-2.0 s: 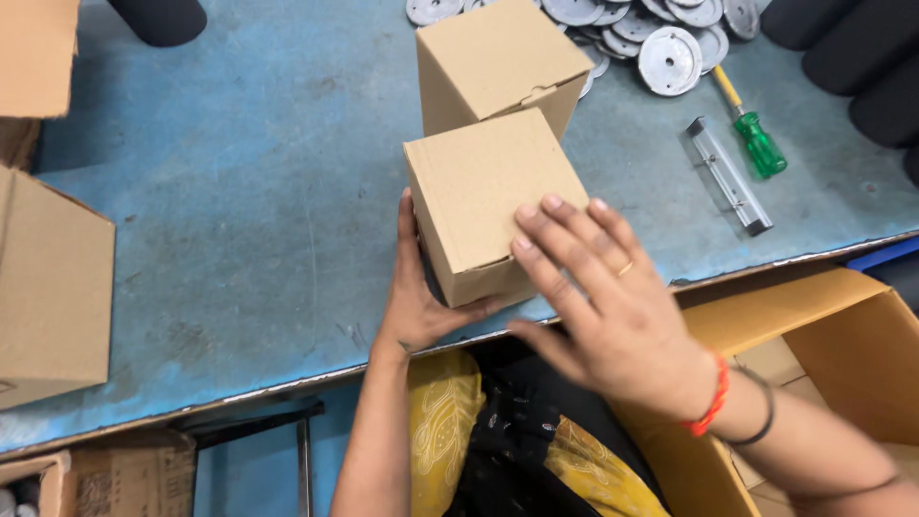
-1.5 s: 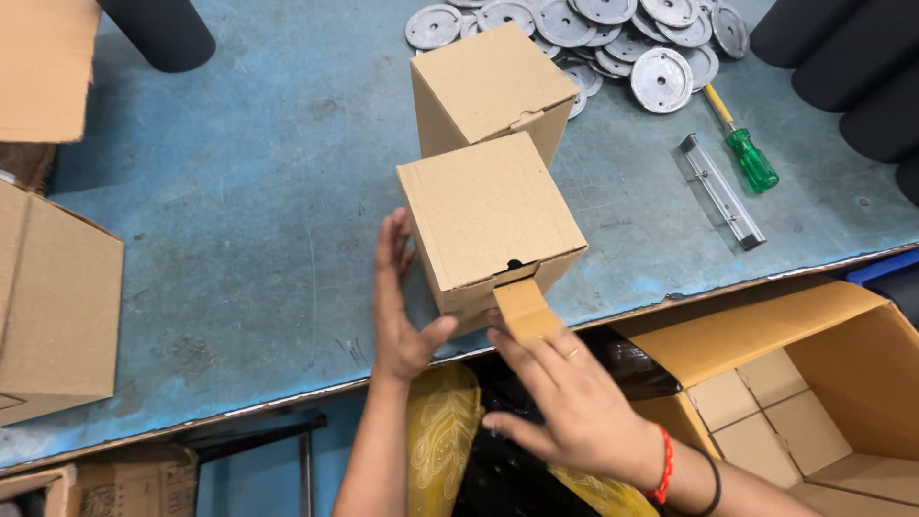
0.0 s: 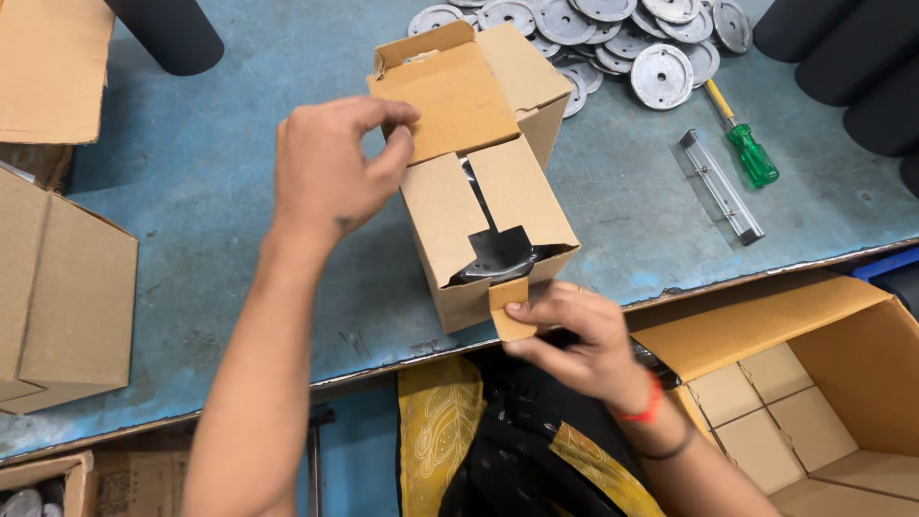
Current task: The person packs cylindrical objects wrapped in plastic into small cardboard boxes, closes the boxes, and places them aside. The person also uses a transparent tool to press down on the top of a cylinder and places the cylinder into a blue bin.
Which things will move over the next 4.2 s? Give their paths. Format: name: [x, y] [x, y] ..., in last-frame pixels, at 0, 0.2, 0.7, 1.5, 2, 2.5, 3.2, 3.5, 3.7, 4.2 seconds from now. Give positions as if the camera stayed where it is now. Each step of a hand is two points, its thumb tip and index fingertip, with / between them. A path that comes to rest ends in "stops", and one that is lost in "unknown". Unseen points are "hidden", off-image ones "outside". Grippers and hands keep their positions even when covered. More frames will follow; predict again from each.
small cardboard box: [485, 230] [482, 230] [475, 233] [473, 242] stops
clear plastic bag: hidden hidden [478, 181] [471, 182] [471, 193] [495, 199] [476, 199] [484, 215] [487, 187] [470, 194]
left hand: [411, 137]/[413, 113] [474, 235]/[415, 112] [413, 222]/[411, 138] [448, 223]/[441, 201] [438, 237]/[432, 234] [436, 231]/[470, 163] [414, 258]/[432, 225] [416, 226]/[416, 220] [407, 239]/[399, 238] [327, 294]/[297, 276]
right hand: [525, 343]/[520, 309] [574, 280]/[575, 223] [541, 185]/[535, 103] [531, 223]/[491, 220] [497, 253]/[533, 233] [583, 221]/[572, 203] [530, 207]/[519, 173] [505, 190]/[500, 156] [516, 121]/[519, 100] [498, 147]/[496, 125]

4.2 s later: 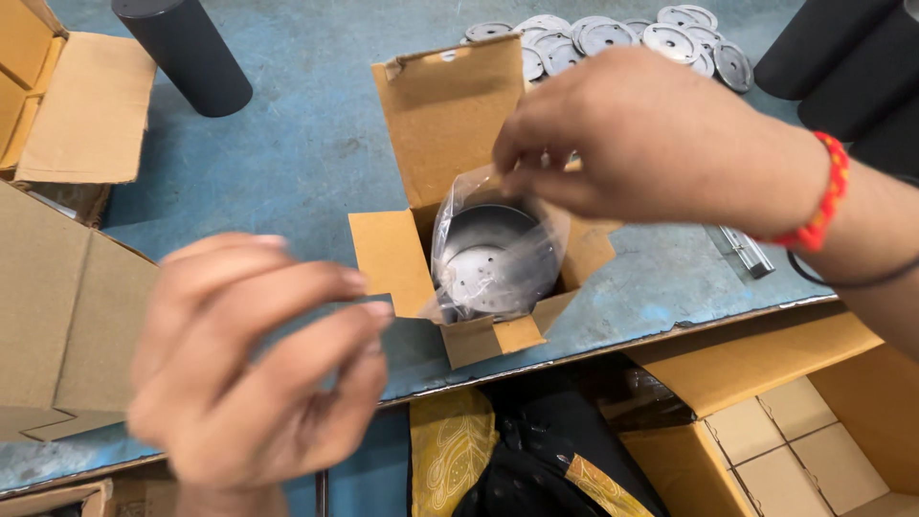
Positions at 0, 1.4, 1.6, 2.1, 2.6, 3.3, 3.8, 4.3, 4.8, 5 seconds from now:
small cardboard box: [488, 273] [452, 262] [458, 263] [521, 315] [461, 309] [453, 282] [448, 280] [443, 279] [439, 277] [431, 284]
black metal cylinder: [495, 261] [532, 252] [553, 269] [577, 397] [586, 407] [554, 367] [549, 379] [554, 394] [551, 397] [568, 355]
clear plastic bag: [495, 233] [493, 295] [506, 308] [549, 396] [535, 365] [505, 342] [495, 350] [484, 349] [479, 347] [478, 332]
left hand: [370, 326]/[347, 310] [491, 363]/[456, 308] [498, 374]/[455, 311] [567, 457]/[441, 326] [511, 399]/[399, 348] [493, 363]/[369, 324] [502, 374]/[359, 329] [492, 367]/[351, 340] [486, 359]/[351, 342] [490, 368]/[364, 325]
right hand: [522, 190]/[520, 170] [597, 327]/[572, 310] [618, 343]/[596, 326] [640, 499]/[605, 458] [670, 488]/[630, 478] [593, 474]/[565, 449] [594, 494]/[552, 457] [566, 490]/[542, 475] [565, 484]/[539, 475] [582, 451]/[577, 417]

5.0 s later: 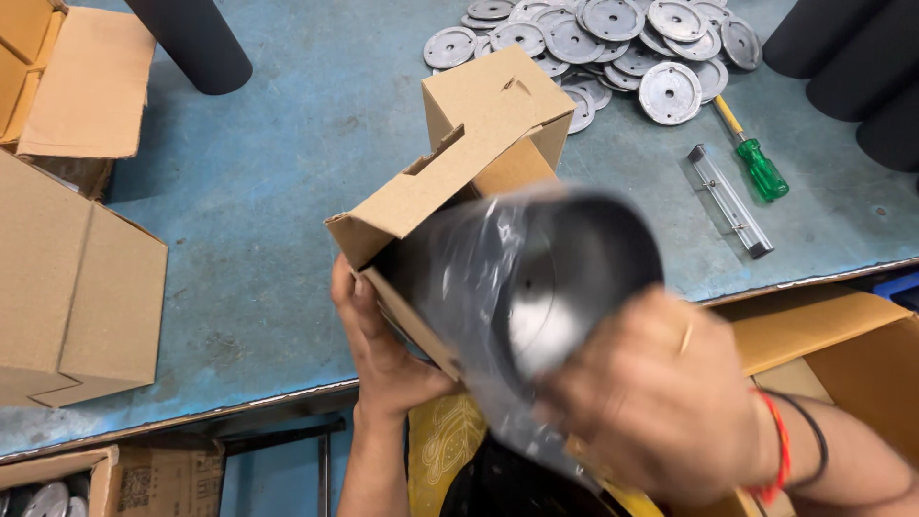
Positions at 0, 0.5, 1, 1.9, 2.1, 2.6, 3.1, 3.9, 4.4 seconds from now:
small cardboard box: [424, 251] [380, 230] [369, 215] [373, 214] [375, 215] [448, 242] [459, 246] [475, 257] [478, 275]
black metal cylinder: [538, 294] [769, 129] [719, 164] [739, 151] [725, 167] stops
clear plastic bag: [467, 294] [473, 191] [350, 113] [349, 111] [352, 111] [495, 189] [435, 271] hidden hidden
left hand: [483, 337]/[356, 287] [449, 295]/[320, 245] [431, 288]/[302, 250] [432, 288]/[306, 248] [435, 294]/[311, 251] [480, 340]/[371, 262] [482, 342]/[379, 264] [445, 245]/[414, 184] [423, 245]/[425, 200]
right hand: [566, 409]/[561, 377] outside [729, 203]/[705, 181] [721, 219]/[721, 202] [722, 235]/[727, 217] [676, 357]/[801, 158] [481, 301]/[485, 286] [517, 214]/[488, 169] [540, 299]/[515, 254]

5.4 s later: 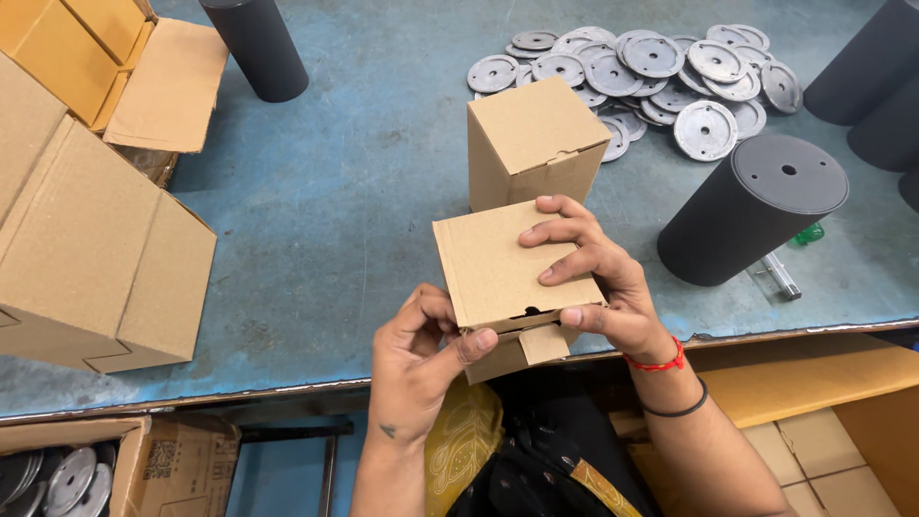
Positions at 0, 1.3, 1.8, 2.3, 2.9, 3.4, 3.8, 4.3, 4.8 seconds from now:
left hand: [494, 338]/[476, 330] [470, 340]/[461, 345] [466, 337]/[451, 335] [465, 341]/[473, 304] [463, 339]/[474, 306] [462, 342]/[472, 305] [463, 341]/[473, 306] [464, 343]/[474, 306] [521, 361]/[443, 273]
right hand: [571, 321]/[549, 286] [530, 335]/[522, 310] [550, 329]/[511, 317] [551, 373]/[548, 325] [551, 387]/[571, 360] [555, 376]/[571, 361] [545, 374]/[559, 349] [528, 369]/[549, 332] [566, 331]/[582, 308]

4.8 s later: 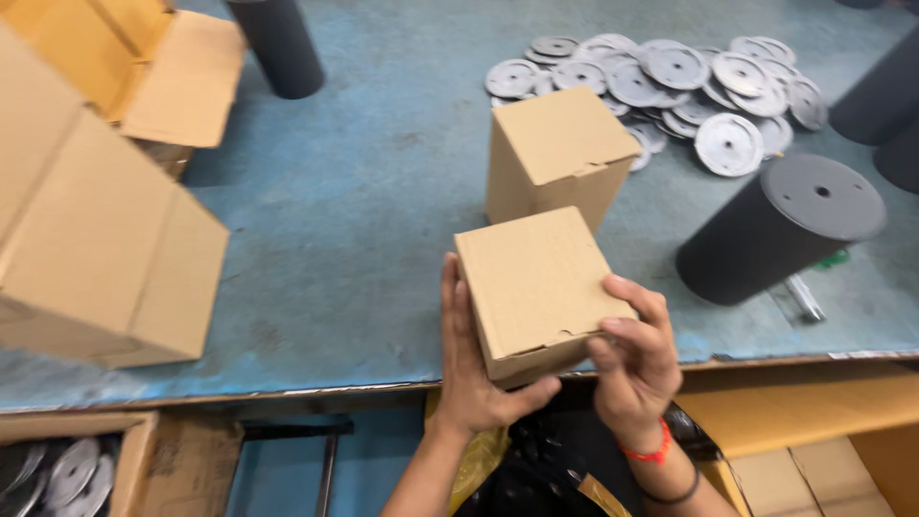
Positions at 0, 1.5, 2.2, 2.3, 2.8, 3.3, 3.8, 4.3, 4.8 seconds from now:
small cardboard box: [540, 294] [257, 257] [181, 255] [166, 260] [141, 253] [160, 251] stops
small cardboard box: [557, 155] [557, 155] [557, 155] [557, 155] [557, 155] [557, 155] [557, 155] [557, 155] [680, 114]
stack of cardboard boxes: [89, 230] [89, 230] outside outside [70, 181] stops
left hand: [546, 373]/[472, 278] [298, 276]/[249, 222] [209, 266]/[156, 221] [194, 268]/[142, 222] [197, 248]/[154, 214] [595, 216]/[597, 145] [593, 199]/[608, 159] [587, 206]/[608, 165] [589, 205]/[603, 158]
right hand: [592, 344]/[611, 322] [564, 329]/[573, 330] stops

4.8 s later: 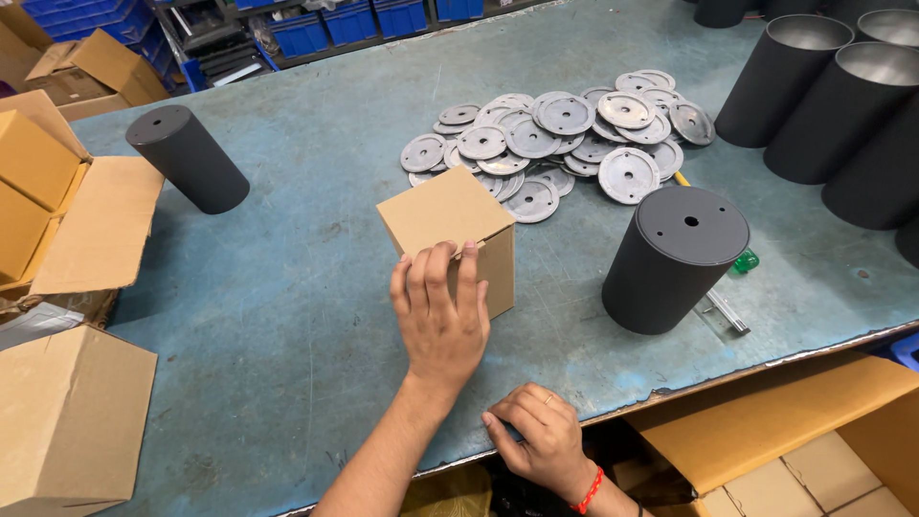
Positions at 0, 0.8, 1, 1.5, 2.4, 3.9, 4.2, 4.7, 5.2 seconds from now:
small cardboard box: [452, 238] [455, 239] [449, 241] [451, 248] [457, 321] stops
left hand: [478, 283]/[470, 243] [478, 280]/[476, 247] [476, 280]/[474, 249] [474, 327]/[383, 255] [481, 408]/[378, 322] [478, 413]/[376, 326] stops

